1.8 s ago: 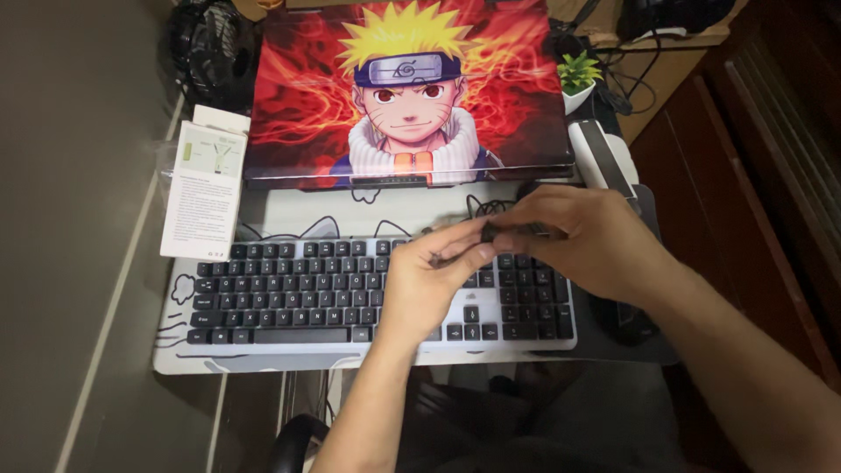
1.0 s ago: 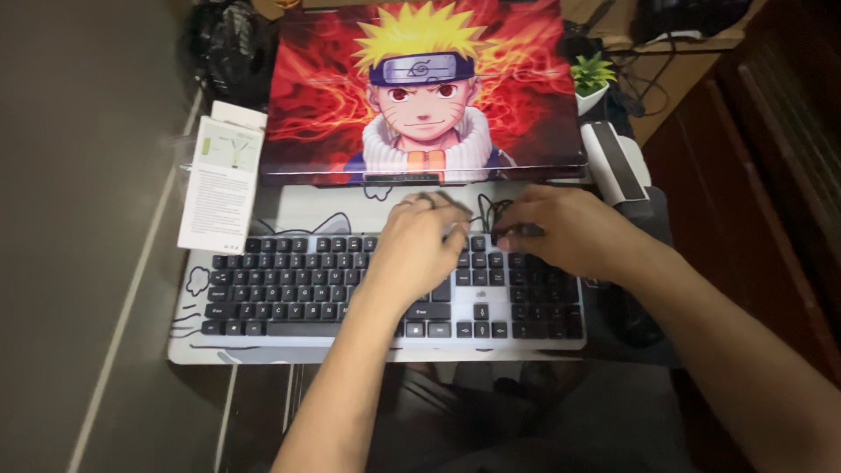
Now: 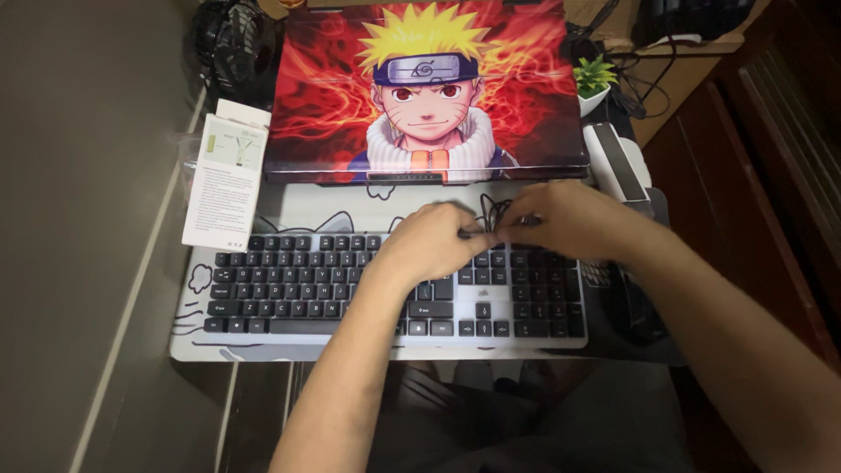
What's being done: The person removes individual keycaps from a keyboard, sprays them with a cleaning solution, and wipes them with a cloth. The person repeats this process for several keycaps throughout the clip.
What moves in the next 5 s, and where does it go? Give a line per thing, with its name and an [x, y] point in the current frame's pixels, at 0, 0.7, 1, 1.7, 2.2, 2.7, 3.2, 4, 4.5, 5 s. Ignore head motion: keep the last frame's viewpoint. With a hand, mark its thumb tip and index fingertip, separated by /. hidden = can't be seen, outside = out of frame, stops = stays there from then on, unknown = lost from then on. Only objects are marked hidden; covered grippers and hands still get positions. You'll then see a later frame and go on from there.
light blue ring keycap puller: [470, 234] [468, 233] [468, 234] hidden hidden [469, 229] [477, 221] [478, 222] [521, 226] [526, 241]
left hand: [493, 242]/[478, 239] [493, 243]/[477, 245] [491, 245]/[475, 246] [495, 248]/[493, 234] [497, 246]/[491, 236] [493, 243]/[490, 231] [491, 244]/[489, 229] [486, 239]/[491, 227] [500, 279]/[500, 256] [499, 273]/[496, 253]
right hand: [506, 242]/[507, 231] [503, 243]/[512, 239] [504, 242]/[513, 239] [507, 240]/[510, 237] [503, 244]/[506, 238] [503, 245]/[505, 236] [503, 244]/[505, 236] [503, 240]/[506, 233] [537, 218]/[512, 217] [525, 249]/[510, 227]

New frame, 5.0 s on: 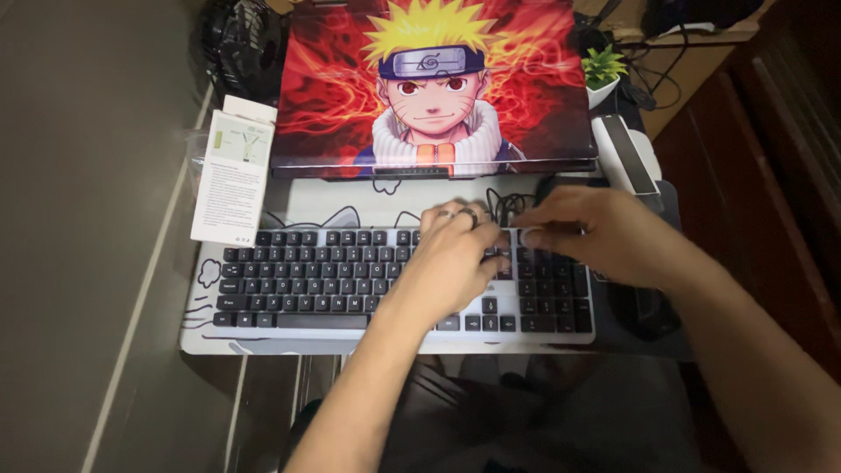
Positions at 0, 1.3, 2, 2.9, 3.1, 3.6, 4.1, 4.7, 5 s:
white cleaning brush tool: [626, 158] [626, 158] [626, 158] [626, 158] [626, 158] [676, 143] [597, 223] [584, 222] [546, 250]
light blue ring keycap puller: [530, 235] [503, 245] [500, 243] [512, 235] [506, 225] [488, 221] [477, 210] [478, 214] [477, 218]
left hand: [503, 268]/[499, 248] [486, 277]/[491, 227] [501, 303]/[486, 226] [508, 259]/[498, 230] [505, 251]/[498, 225] [492, 244]/[481, 223] [479, 227]/[464, 219] stops
right hand: [529, 244]/[514, 221] [507, 260]/[508, 241] [512, 257]/[513, 239] [600, 229]/[601, 182] [608, 184]/[650, 145] [643, 157]/[714, 120] [550, 261]/[576, 208] [533, 260]/[550, 210] [515, 275]/[532, 214]

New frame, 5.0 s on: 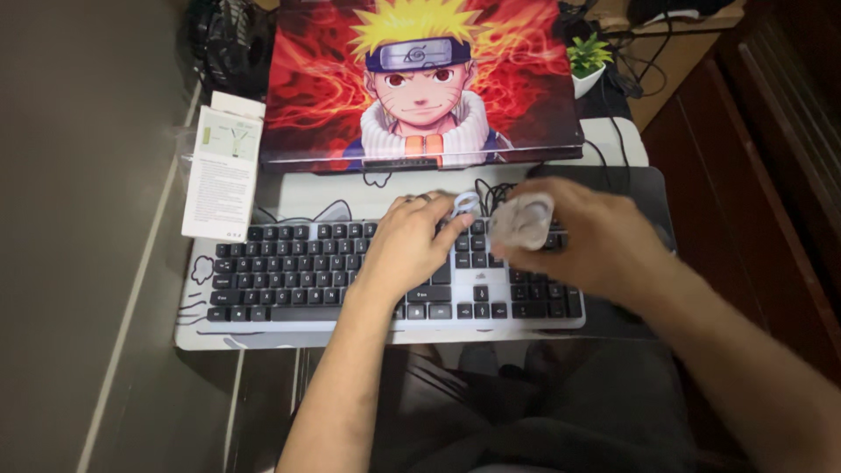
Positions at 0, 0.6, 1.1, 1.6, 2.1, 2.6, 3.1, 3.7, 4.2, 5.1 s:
white cleaning brush tool: [522, 223] [529, 210] [515, 224] [513, 222] [511, 223] [527, 209] [526, 188] [530, 185] [526, 201] [503, 225]
right hand: [502, 257]/[519, 197] [510, 250]/[521, 189] [503, 261]/[509, 203] [500, 260]/[506, 201] [501, 262]/[503, 202] [513, 256]/[515, 191] [510, 244]/[517, 181] [511, 239]/[515, 176] [513, 250]/[517, 185] [500, 265]/[496, 205]

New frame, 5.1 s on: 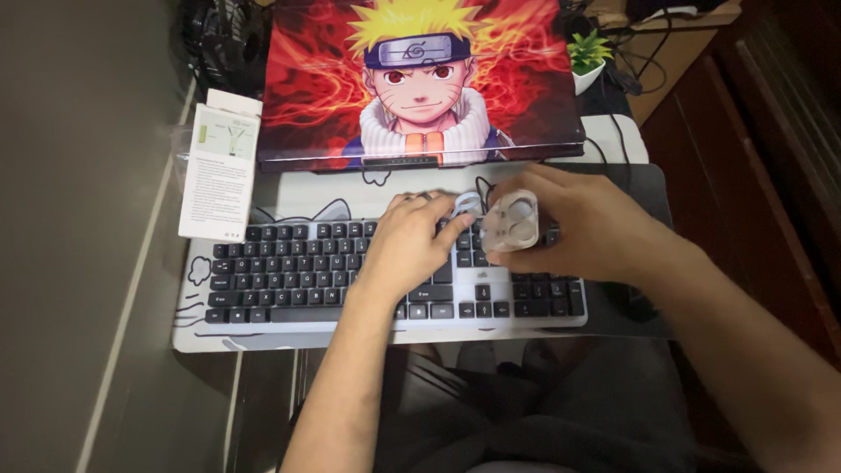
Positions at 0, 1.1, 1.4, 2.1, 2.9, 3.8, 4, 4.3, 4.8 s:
white cleaning brush tool: [511, 223] [521, 210] [538, 203] [520, 200] [520, 220] [556, 179] [592, 148] [553, 88] [514, 65]
light blue ring keycap puller: [468, 204] [468, 202] [468, 203] [468, 204] [468, 204] [473, 202] [478, 198] stops
left hand: [472, 218]/[458, 211] [472, 218]/[460, 207] [472, 218]/[459, 206] [472, 220]/[461, 205] [473, 221]/[461, 207] [473, 217]/[465, 199] stops
right hand: [504, 264]/[500, 203] [511, 255]/[511, 189] [523, 251]/[518, 188] [508, 248]/[507, 183] [514, 260]/[506, 196] [532, 226]/[544, 164] [559, 183]/[577, 120] [540, 127]/[558, 58] [506, 97]/[526, 48]

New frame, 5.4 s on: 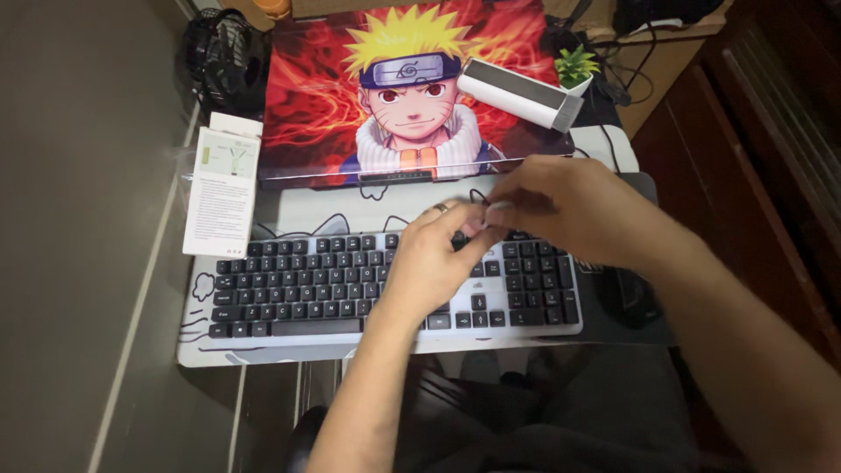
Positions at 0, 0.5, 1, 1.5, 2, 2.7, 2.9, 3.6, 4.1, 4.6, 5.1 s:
white cleaning brush tool: [520, 95] [520, 95] [520, 95] [509, 87] [550, 75] [617, 198] [626, 202] [602, 207] [585, 250] [622, 213] [587, 257]
light blue ring keycap puller: [497, 210] [502, 199] [495, 205] [485, 195] [459, 197] [483, 195] [485, 195] [477, 202] [471, 196] [484, 194] [472, 191]
black keycap: hidden [497, 219] [495, 220] [486, 214] [486, 203] [505, 203] [507, 203] [501, 205] [495, 198] [504, 200] [497, 196]
left hand: [497, 235]/[485, 216] [497, 235]/[493, 210] [495, 231]/[492, 208] [488, 227]/[484, 214] [471, 209]/[483, 200] [487, 206]/[493, 206] [486, 211]/[493, 207] [481, 210]/[486, 209] [477, 201]/[483, 196] [484, 205]/[489, 210] [478, 201]/[486, 190]
right hand: [496, 223]/[496, 194] [504, 206]/[508, 189] [500, 204]/[504, 196] [529, 111]/[521, 82] [545, 125]/[570, 51] [567, 233]/[598, 149] [568, 242]/[596, 158] [557, 239]/[581, 162] [556, 286]/[565, 216] [575, 246]/[612, 175] [555, 296]/[563, 222]

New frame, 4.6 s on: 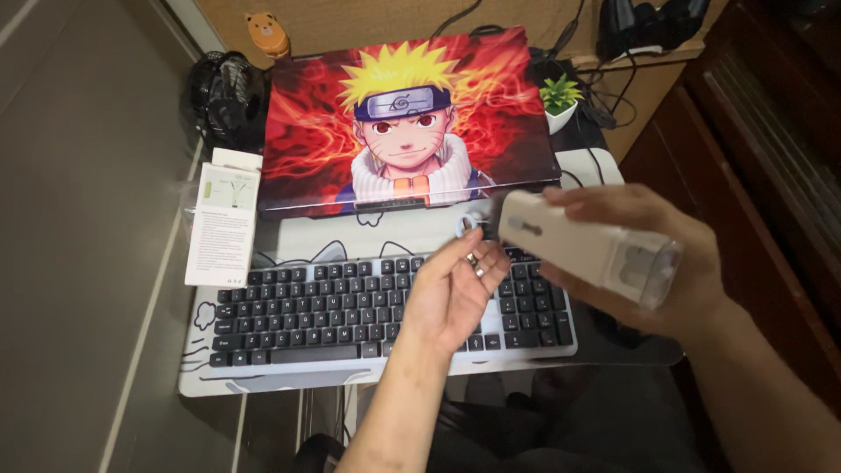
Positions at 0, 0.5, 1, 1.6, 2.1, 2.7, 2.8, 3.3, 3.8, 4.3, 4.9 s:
white cleaning brush tool: [585, 246] [560, 286] [575, 248] [551, 313] [570, 238] [556, 303] [567, 291] [578, 225] [562, 292] [573, 222] [561, 279]
light blue ring keycap puller: [469, 225] [458, 222] [466, 231] [458, 221] [462, 229] [455, 221] [457, 221] [460, 230] [450, 221] [462, 233] [459, 228]
black keycap: [489, 230] [482, 226] [489, 231] [481, 225] [487, 232] [478, 224] [480, 225] [483, 232] [473, 224] [484, 235] [481, 232]
left hand: [470, 236]/[475, 240] [465, 231]/[472, 221] [471, 241]/[474, 235] [463, 233]/[467, 230] [469, 239]/[476, 233] [460, 231]/[466, 225] [462, 229]/[467, 224] [464, 242]/[470, 235] [458, 230]/[462, 223] [468, 243]/[473, 237] [463, 238]/[470, 231]
right hand: [551, 275]/[577, 209] [538, 323]/[539, 252] [539, 280]/[553, 209] [542, 348]/[534, 276] [539, 269]/[558, 198] [535, 333]/[539, 266] [538, 324]/[547, 253] [543, 262]/[567, 192] [536, 326]/[540, 257] [539, 263]/[558, 196] [534, 314]/[547, 243]

